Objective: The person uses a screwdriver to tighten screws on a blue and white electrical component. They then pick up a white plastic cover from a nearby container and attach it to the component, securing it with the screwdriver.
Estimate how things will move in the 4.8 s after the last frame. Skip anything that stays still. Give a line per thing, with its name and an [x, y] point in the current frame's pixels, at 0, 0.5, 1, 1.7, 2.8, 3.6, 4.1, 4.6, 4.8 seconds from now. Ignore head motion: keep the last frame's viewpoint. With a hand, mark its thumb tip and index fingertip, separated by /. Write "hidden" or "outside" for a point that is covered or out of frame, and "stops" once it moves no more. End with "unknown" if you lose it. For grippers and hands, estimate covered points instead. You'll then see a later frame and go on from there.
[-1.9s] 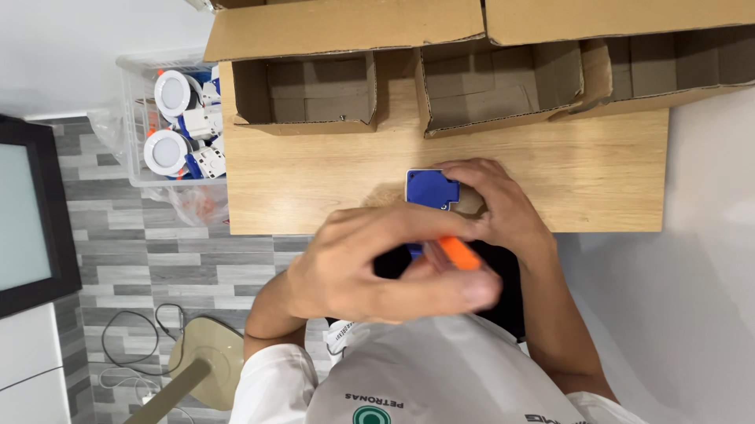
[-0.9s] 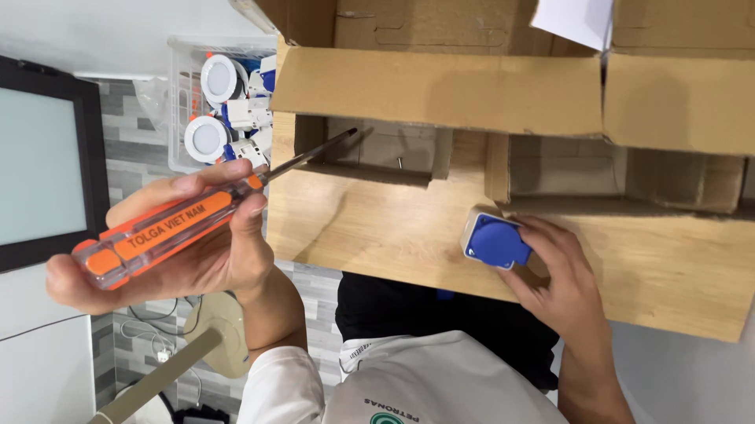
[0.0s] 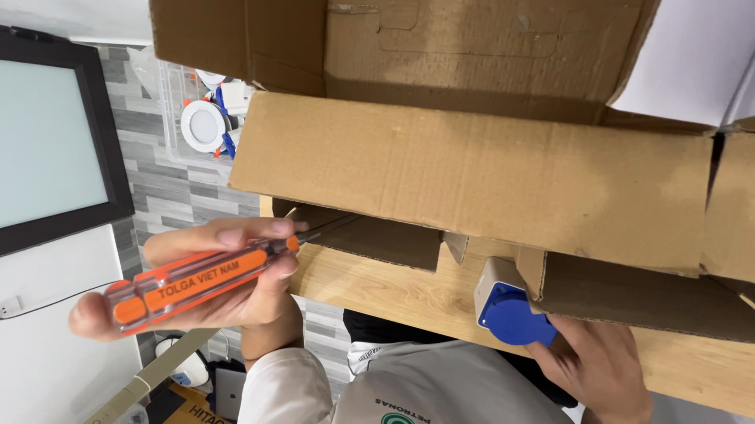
orange-handled screwdriver: [254, 259] [229, 285] [251, 361] [355, 347] [331, 361] outside outside outside outside
blue and white electrical socket: [513, 309] [509, 301] [509, 325] [509, 325] [509, 325] [506, 336] [507, 342] stops
small metal screw: [402, 203] [397, 194] [443, 310] [498, 310] [490, 336] [461, 402] [480, 293] hidden hidden
left hand: [281, 255]/[87, 320] [251, 289]/[46, 389] [220, 367]/outside [342, 353]/[229, 336] [320, 375]/[194, 367] outside outside outside outside
right hand: [532, 326]/[545, 303] [518, 320]/[545, 297] [527, 357]/[573, 337] [497, 353]/[514, 344] [491, 391]/[514, 370] [485, 340]/[501, 310] [486, 342]/[499, 315] stops

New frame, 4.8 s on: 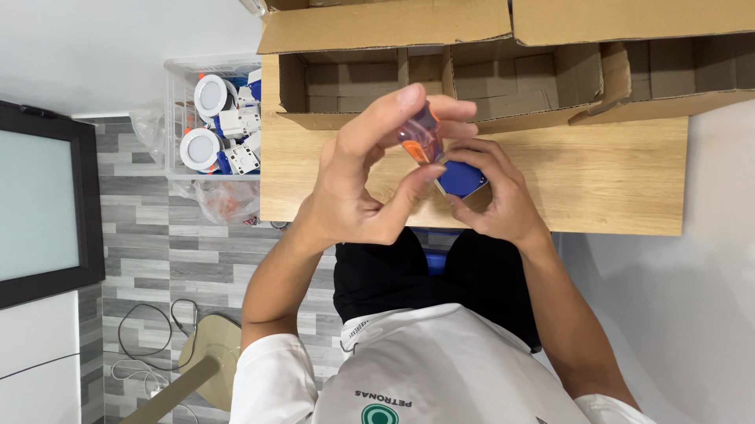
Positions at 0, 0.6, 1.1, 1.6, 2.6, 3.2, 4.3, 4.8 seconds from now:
orange-handled screwdriver: [423, 140] [430, 131] [428, 126] [428, 135] [436, 139] [442, 138] [442, 138] [454, 141]
left hand: [440, 162]/[418, 96] [432, 140]/[427, 76] [453, 141]/[419, 73] [461, 158]/[426, 84] [472, 156]/[438, 86] [469, 160]/[445, 87] [475, 161]/[435, 92] [474, 166]/[449, 105]

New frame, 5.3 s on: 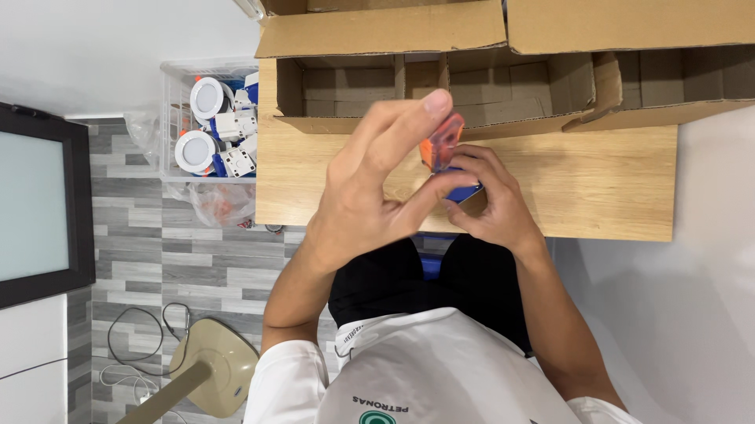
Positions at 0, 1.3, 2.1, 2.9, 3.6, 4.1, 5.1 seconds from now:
orange-handled screwdriver: [442, 145] [450, 146] [444, 145] [437, 143] [445, 153] [446, 166] [431, 156]
left hand: [462, 167]/[433, 103] [467, 176]/[445, 104] [447, 160]/[439, 104] [447, 149]/[427, 91] [475, 168]/[431, 100] [468, 177]/[427, 122] [436, 184]/[451, 125]

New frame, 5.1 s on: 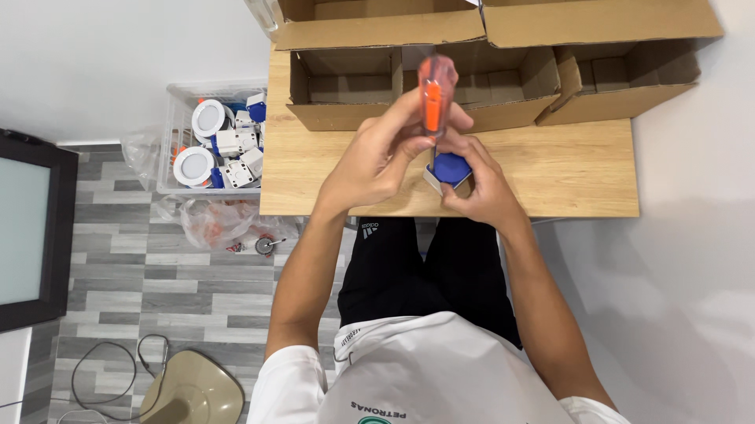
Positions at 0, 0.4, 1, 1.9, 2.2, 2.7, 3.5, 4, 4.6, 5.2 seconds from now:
orange-handled screwdriver: [434, 115] [404, 134] [390, 165] stops
blue and white electrical socket: [448, 172] [448, 174] [477, 199] [449, 218] [446, 219] [444, 225] [423, 230] [386, 221] [248, 188] [232, 149]
left hand: [440, 135]/[452, 77] [407, 142]/[413, 101] [401, 165]/[407, 150] [432, 223]/[439, 177] [442, 241]/[440, 194] [435, 255]/[423, 187] [403, 254]/[396, 196] [377, 244]/[353, 201] [250, 201]/[208, 179] [241, 149]/[218, 140]
right hand: [437, 185]/[438, 144] [430, 195]/[446, 142] [464, 211]/[496, 162] [452, 230]/[455, 216] [453, 259]/[464, 182] [444, 251]/[446, 219] [418, 255]/[413, 218] [388, 239]/[381, 187] [353, 216]/[335, 181] [351, 215]/[340, 187]

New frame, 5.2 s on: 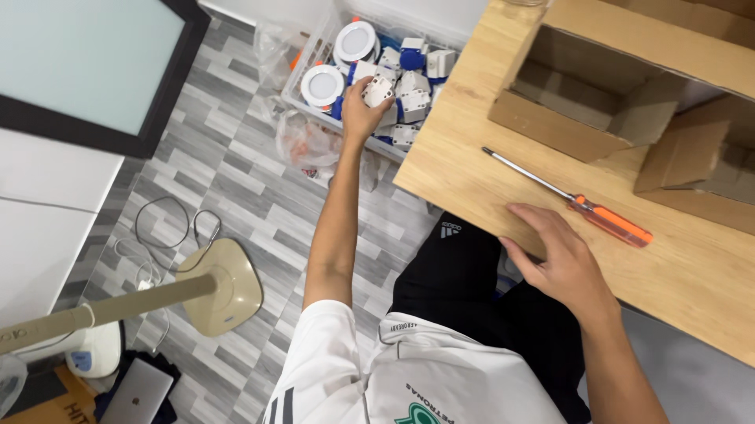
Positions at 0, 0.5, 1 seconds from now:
blue and white electrical socket: [377, 91] [460, 81] [460, 81]
left hand: [390, 97]/[372, 77] [458, 168]/[414, 64] unknown
right hand: [507, 242]/[513, 208] [508, 245]/[510, 217] [517, 249]/[519, 226]

